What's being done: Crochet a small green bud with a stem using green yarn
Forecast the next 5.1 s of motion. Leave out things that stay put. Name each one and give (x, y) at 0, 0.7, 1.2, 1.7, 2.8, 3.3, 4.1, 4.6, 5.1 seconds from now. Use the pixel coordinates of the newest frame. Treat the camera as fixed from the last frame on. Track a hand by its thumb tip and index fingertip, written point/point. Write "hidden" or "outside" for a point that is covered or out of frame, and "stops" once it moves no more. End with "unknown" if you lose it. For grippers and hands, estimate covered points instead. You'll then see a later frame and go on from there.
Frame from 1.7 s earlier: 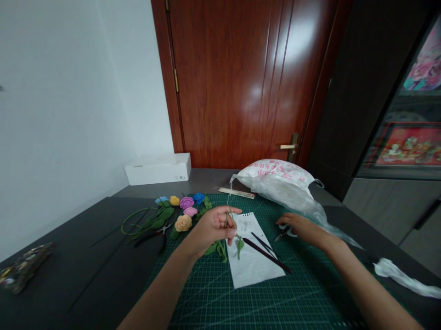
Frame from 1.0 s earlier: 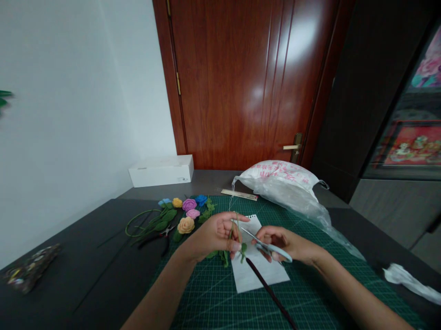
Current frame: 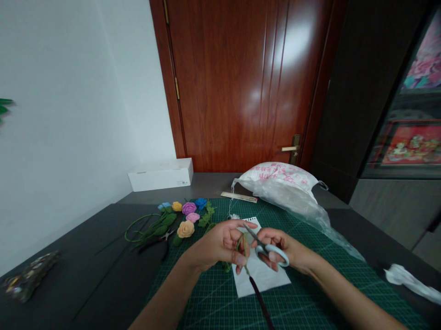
white-handled scissors: (266, 249) (276, 235) stops
dark-handled crochet hook: (260, 298) (264, 254) (256, 241) (259, 229) (279, 211) (276, 170) (271, 160) (270, 163) (257, 174)
small green crocheted bud: (247, 269) (243, 255) (244, 254) (245, 250) (240, 267) (247, 244) (245, 234) (249, 230) (238, 229)
left hand: (249, 268)/(258, 230) (243, 238)/(242, 219) (246, 234)/(242, 215) (254, 239)/(247, 221) (256, 246)/(253, 234) (252, 237)/(249, 239) (249, 240)/(248, 236) (245, 245)/(245, 228) (235, 223)/(234, 214)
right hand: (270, 260)/(254, 249) (276, 237)/(270, 234) (248, 244)/(258, 257) (258, 230)/(263, 243) (269, 211)/(272, 220) (261, 170)/(266, 177) (254, 166)/(257, 171) (253, 168)/(255, 171) (244, 177)/(248, 182)

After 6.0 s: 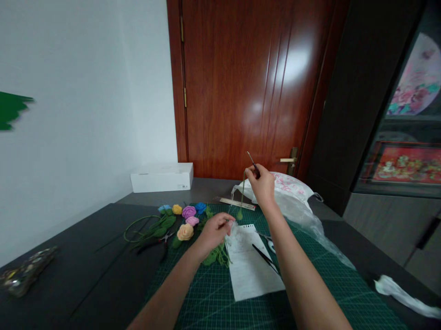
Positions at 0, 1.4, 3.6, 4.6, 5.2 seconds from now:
dark-handled crochet hook: (256, 170) (263, 217) hidden (253, 209) (264, 196)
ball of green yarn: (216, 254) (216, 254) (202, 241) (207, 246) (207, 246)
left hand: (235, 222)/(234, 223) (216, 215)/(216, 210) (203, 246)/(210, 235) (239, 213)/(234, 213) (223, 203)/(216, 213)
right hand: (247, 170)/(246, 175) (254, 202)/(246, 199) unknown

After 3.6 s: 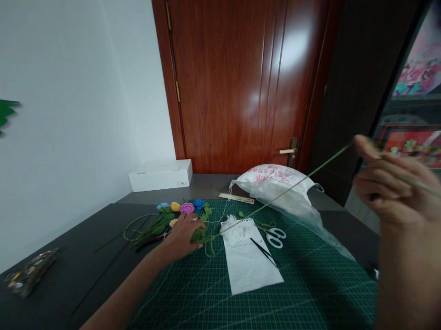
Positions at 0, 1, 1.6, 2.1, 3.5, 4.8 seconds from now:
dark-handled crochet hook: hidden (246, 205) (257, 191) (271, 186) (290, 180) (244, 217)
left hand: (199, 243)/(206, 232) (232, 209)/(227, 210) (214, 200)/(208, 210) (216, 202)/(214, 209) (192, 213)/(200, 217) (208, 237)/(222, 223)

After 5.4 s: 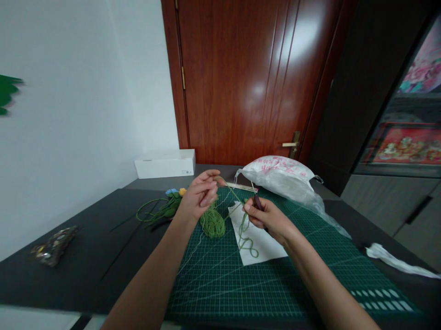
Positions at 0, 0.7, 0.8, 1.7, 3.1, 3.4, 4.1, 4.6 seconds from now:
dark-handled crochet hook: (258, 201) (245, 209) (247, 209) (273, 201) (305, 192) (323, 188) (295, 210) (280, 222)
ball of green yarn: (213, 224) (213, 224) (213, 224) (213, 224) (222, 232) (183, 216) (179, 210) (179, 210)
tuft of white stuffing: (236, 212) (236, 212) (236, 212) (236, 212) (236, 212) (236, 212) (247, 201) (267, 197)
left hand: (217, 185)/(219, 175) (222, 191)/(229, 179) (219, 188)/(225, 176) (193, 177)/(194, 163) (218, 236)/(228, 231) (191, 209)/(195, 212) (249, 200)/(250, 193) (272, 195)/(270, 190)
right hand: (243, 206)/(249, 212) (227, 214)/(232, 212) (228, 214)/(235, 215) (257, 200)/(262, 206) (291, 190)/(283, 196) (305, 185)/(298, 188) (284, 214)/(280, 230) (273, 227)/(268, 248)

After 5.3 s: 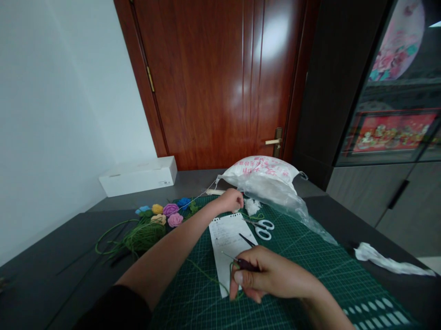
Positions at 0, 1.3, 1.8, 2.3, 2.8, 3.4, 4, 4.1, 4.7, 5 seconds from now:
dark-handled crochet hook: (245, 265) (261, 200) (234, 168) (236, 170) (232, 170) (230, 170) (238, 167) (243, 162) (248, 170) (243, 175)
left hand: (247, 209)/(247, 204) (169, 195)/(171, 193) (223, 196)/(226, 165) (203, 179)/(209, 185) (215, 162)/(214, 149) (222, 164)/(221, 150) (207, 157)/(201, 144) (210, 161)/(204, 145) (213, 163)/(208, 148) (212, 164)/(208, 147)
right hand: (231, 281)/(231, 303) (250, 195)/(246, 199) (218, 172)/(217, 173) (221, 172)/(223, 178) (218, 167)/(219, 178) (209, 168)/(217, 185) (234, 160)/(223, 159) (231, 165)/(220, 156) (228, 163)/(223, 167) (224, 169)/(222, 169)

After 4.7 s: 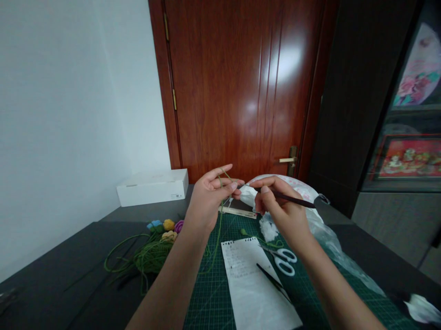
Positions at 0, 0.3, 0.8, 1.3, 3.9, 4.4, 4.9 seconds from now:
dark-handled crochet hook: (281, 195) (276, 200) (273, 213) (299, 198) hidden (298, 198) (286, 229)
left hand: (241, 184)/(234, 167) (241, 186)/(234, 167) (249, 192)/(245, 172) (253, 193)/(250, 174) (256, 190)/(248, 171) (248, 187)/(237, 163) (255, 194)/(247, 170)
right hand: (259, 186)/(252, 189) (254, 192)/(251, 192) (251, 200)/(245, 200) (269, 193)/(261, 196) unknown

